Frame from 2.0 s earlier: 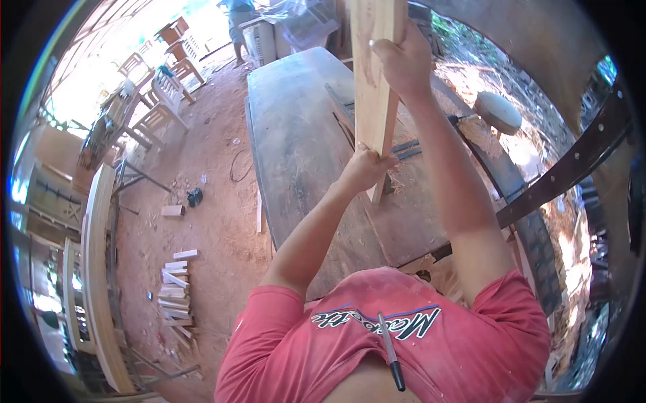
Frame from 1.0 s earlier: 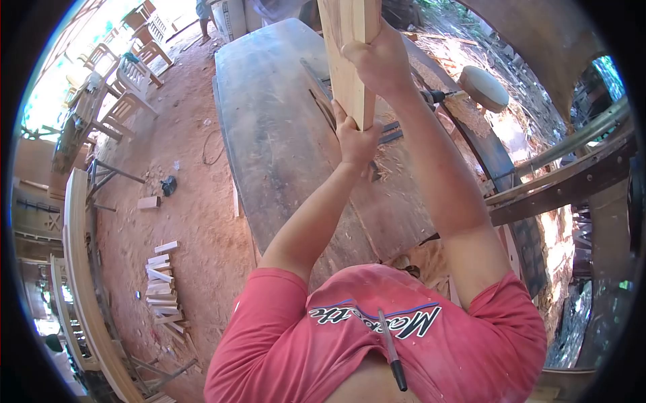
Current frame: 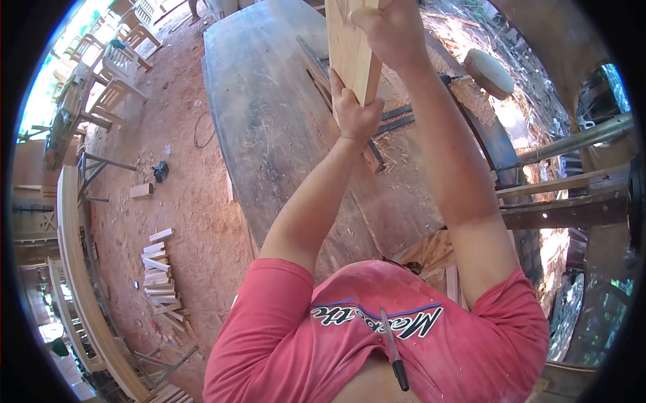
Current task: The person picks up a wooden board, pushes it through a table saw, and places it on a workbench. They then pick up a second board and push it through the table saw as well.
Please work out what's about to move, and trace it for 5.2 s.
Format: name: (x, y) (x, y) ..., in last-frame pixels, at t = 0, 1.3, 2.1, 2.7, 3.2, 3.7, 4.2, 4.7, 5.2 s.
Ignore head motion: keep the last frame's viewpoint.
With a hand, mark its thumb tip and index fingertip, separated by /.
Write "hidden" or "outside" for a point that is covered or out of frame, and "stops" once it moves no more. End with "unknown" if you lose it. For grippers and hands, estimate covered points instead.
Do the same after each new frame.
pale wooden board with dark streak: (352, 35) (323, 20) outside outside (199, 124) (191, 136) (180, 154) (375, 134) (378, 71)
left hand: (375, 99)/(351, 81) (345, 59)/(331, 50) (324, 37)/(307, 31) (276, 48)/(267, 31) (284, 198)/(270, 195) unknown
right hand: (366, 11)/outside outside outside outside (192, 125)/(186, 87) unknown

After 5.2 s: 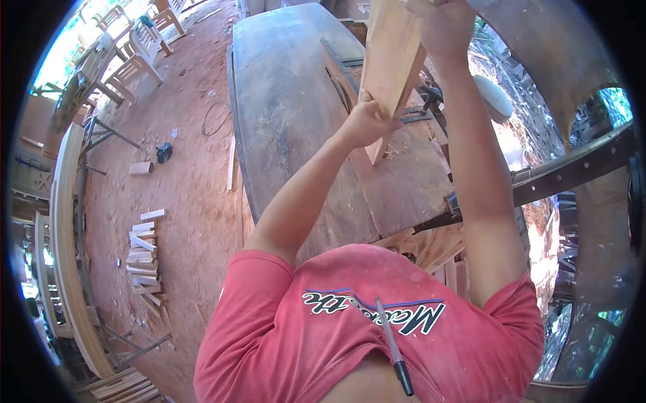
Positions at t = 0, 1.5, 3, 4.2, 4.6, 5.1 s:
pale wooden board with dark streak: (394, 50) (383, 38) (370, 45) (354, 31) (348, 14) (335, 1)
left hand: (401, 129)/(380, 119) (394, 108)/(378, 89) (384, 92)/(368, 71) (366, 64)/(351, 51) (361, 59)/(346, 45) (349, 46)/(338, 38)
right hand: outside (382, 36)/(384, 24) (386, 25)/(382, 13) (361, 6)/outside (353, 6)/outside outside

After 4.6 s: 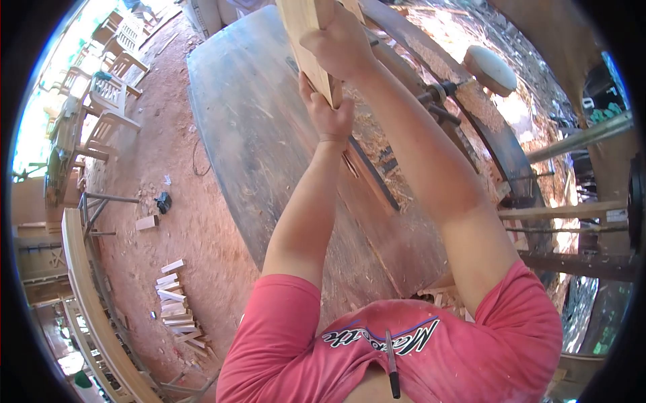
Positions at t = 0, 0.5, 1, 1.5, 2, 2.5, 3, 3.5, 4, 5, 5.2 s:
pale wooden board with dark streak: (309, 38) (296, 20) (278, 16) (191, 77) (255, 164) (259, 336) (254, 373) (175, 383) (138, 367) (121, 342) (120, 340)
left hand: (345, 96)/(319, 78) (324, 74)/(306, 65) (291, 48)/(276, 39) (233, 192)/(216, 167) (270, 344)/(256, 327) outside outside outside outside (136, 398)/(138, 398) (134, 393)/(136, 394)
right hand: (313, 32)/(300, 1) (282, 16)/outside (253, 1)/outside (159, 161)/(141, 109) (153, 314)/(148, 301) (214, 371)/(207, 375) outside (150, 390)/(149, 388) (123, 364)/(125, 360) (112, 353)/(110, 341) (109, 354)/(107, 342)

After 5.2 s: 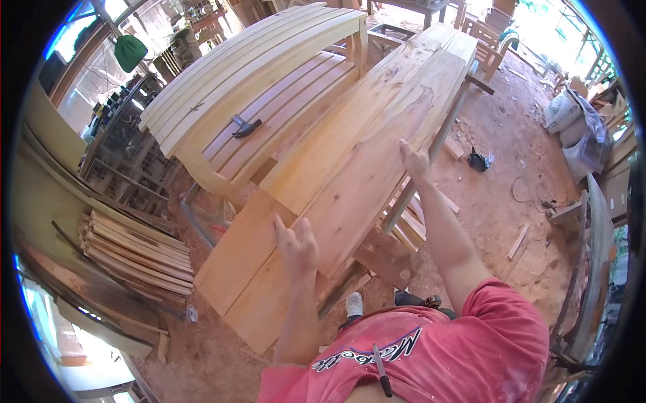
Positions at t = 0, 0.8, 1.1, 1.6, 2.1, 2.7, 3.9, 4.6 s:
pale wooden board with dark streak: (382, 153) (407, 122) (407, 122) (407, 122) hidden hidden hidden hidden
orange-toned wooden board: (546, 383) (546, 383) (546, 383) (546, 383) (546, 383) (546, 383) (560, 386) hidden
left hand: (302, 221)/(279, 219) (311, 193)/(280, 193) (338, 255)/(320, 235) (457, 286)/(450, 279) (487, 299)/(482, 298) (561, 386)/(558, 383) unknown
right hand: (402, 142)/(423, 140) (457, 335)/(459, 333) (447, 380)/(441, 382) (458, 392)/(453, 392) outside outside (556, 395)/(560, 392) unknown

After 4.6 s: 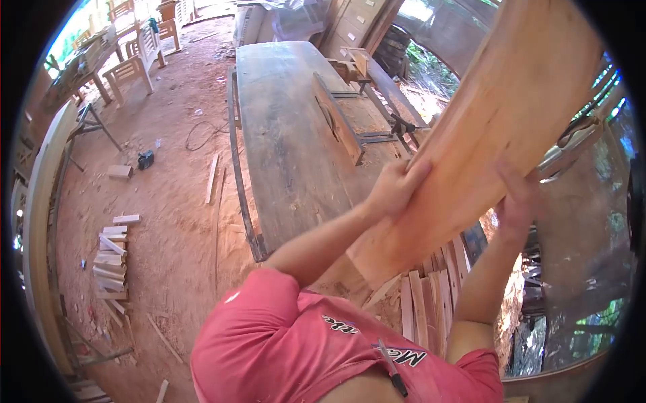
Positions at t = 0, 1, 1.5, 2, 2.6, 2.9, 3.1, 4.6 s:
orange-toned wooden board: (479, 136) (369, 67) (359, 75) (359, 74) (369, 74) (362, 79) (356, 79) (338, 66)
left hand: (424, 163)/(416, 180) (382, 139)/(362, 127) (375, 129)/(359, 113) (371, 124)/(354, 105) (368, 118)/(352, 102) (365, 114)/(349, 97) (362, 111)/(348, 96) (348, 90)/(337, 82)
right hand: (506, 154)/(514, 133) (387, 70)/(389, 59) (383, 78)/(380, 66) (378, 74)/(376, 64) (368, 67)/(369, 63) (366, 63)/(367, 58) (364, 61)/(364, 55) (347, 46)/(349, 40)

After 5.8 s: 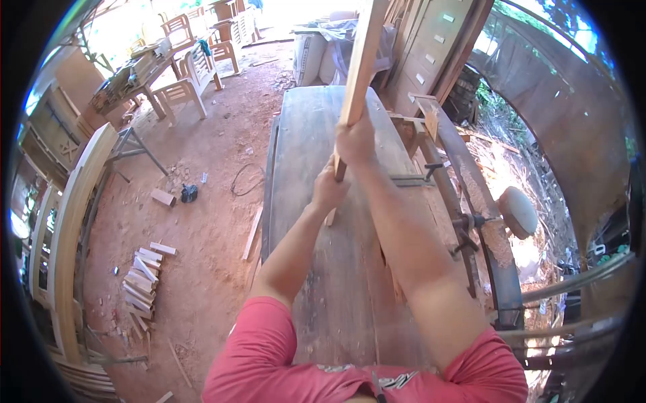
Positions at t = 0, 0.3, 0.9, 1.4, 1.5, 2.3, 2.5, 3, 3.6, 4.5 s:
orange-toned wooden board: (355, 96) (348, 156) (304, 323) (426, 294) (459, 283) (483, 207) (470, 197) (456, 192) (443, 197) (434, 200)
left hand: (346, 181)/(336, 156) (345, 294)/(328, 260) (211, 286)/(180, 279) (385, 277)/(340, 265) (438, 247)/(399, 247) (427, 299)/(417, 267) (428, 286)/(414, 259) (432, 278)/(414, 255) (424, 258)/(418, 234) (425, 250)/(413, 225)
right hand: (347, 122)/(358, 94) (342, 235)/(340, 199) (430, 345)/(411, 314) (594, 238)/(598, 176) (604, 250)/(610, 192) (513, 221)/(511, 196) (505, 200)/(504, 178) (454, 225)/(460, 203) (450, 217)/(455, 197) (450, 210)/(454, 187)

